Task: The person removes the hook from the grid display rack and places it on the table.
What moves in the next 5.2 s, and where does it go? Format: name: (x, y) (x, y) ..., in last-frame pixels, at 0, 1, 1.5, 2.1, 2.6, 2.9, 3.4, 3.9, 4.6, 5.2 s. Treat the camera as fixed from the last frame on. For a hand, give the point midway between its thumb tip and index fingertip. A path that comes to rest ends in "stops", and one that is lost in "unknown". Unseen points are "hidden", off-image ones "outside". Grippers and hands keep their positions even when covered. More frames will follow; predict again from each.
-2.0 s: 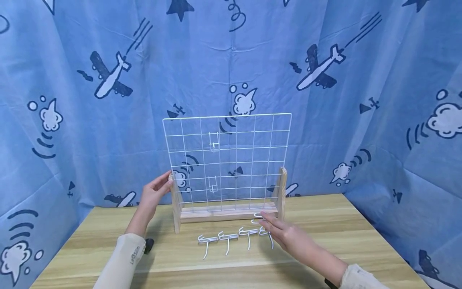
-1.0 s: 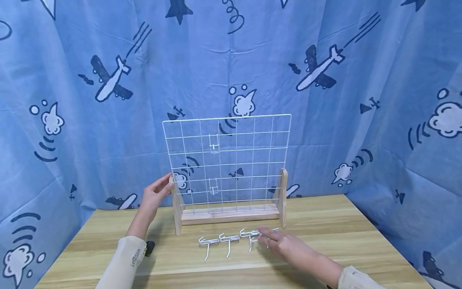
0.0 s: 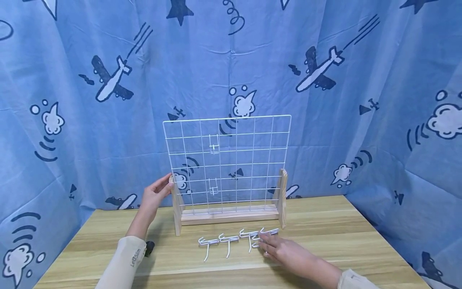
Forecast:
right hand: (269, 248) (267, 255) (268, 251) (261, 232) (249, 219) (241, 213) (227, 202) (221, 194) stops

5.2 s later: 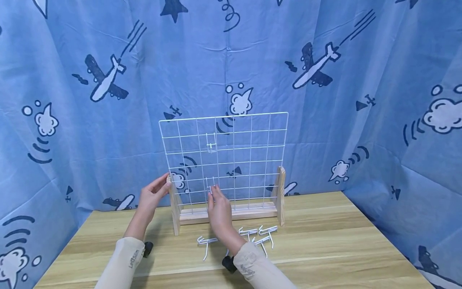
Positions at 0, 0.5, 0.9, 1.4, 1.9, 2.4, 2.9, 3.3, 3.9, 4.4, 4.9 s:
white metal hook: (211, 186) (211, 186) (211, 185) (210, 184) (210, 183) (211, 183) (211, 181) (211, 180) (217, 182) (221, 186) (225, 197)
right hand: (218, 190) (219, 189) (219, 189) (219, 187) (220, 186) (220, 184) (220, 183) (221, 183) (227, 184) (233, 188) (236, 200)

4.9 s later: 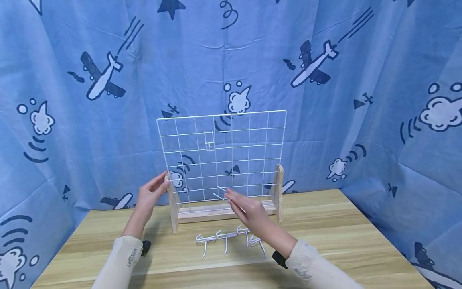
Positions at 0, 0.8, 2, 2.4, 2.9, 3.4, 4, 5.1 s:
white metal hook: (224, 196) (232, 219) (235, 238) (236, 242) (236, 243) stops
right hand: (235, 199) (244, 223) (246, 243) (246, 246) (248, 247) (246, 252) (246, 256) (246, 250)

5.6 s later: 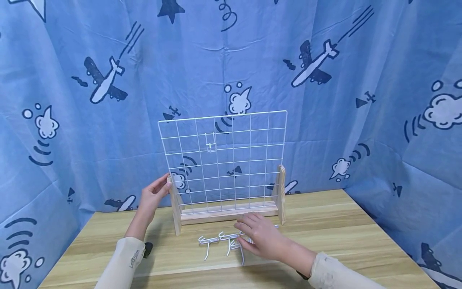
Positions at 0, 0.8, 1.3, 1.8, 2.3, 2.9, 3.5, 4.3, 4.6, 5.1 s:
right hand: (242, 232) (232, 191) (225, 172) (220, 156) (217, 149) (219, 144) stops

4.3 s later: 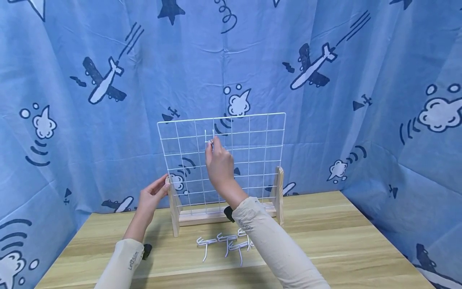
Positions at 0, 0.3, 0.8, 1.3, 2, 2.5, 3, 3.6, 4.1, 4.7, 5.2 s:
white metal hook: (209, 140) (209, 139) (209, 143) (211, 152) (218, 170) (218, 181) (218, 193) (218, 207) (218, 216) (215, 229) (213, 239)
right hand: (217, 144) (217, 143) (218, 144) (221, 153) (227, 171) (227, 187) (228, 197) (229, 212) (229, 222) (226, 233) (229, 242)

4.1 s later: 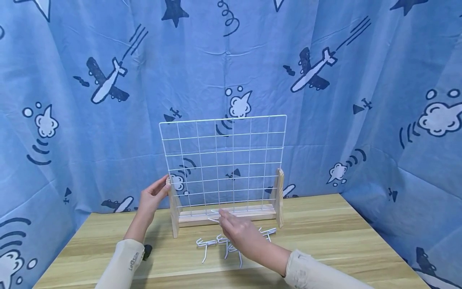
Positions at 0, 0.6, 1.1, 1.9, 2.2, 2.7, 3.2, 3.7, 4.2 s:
white metal hook: (218, 217) (215, 230) (213, 240) (212, 248) (212, 251) (212, 252) stops
right hand: (229, 223) (226, 234) (229, 243) (227, 248) (227, 251) (228, 253) (225, 257) stops

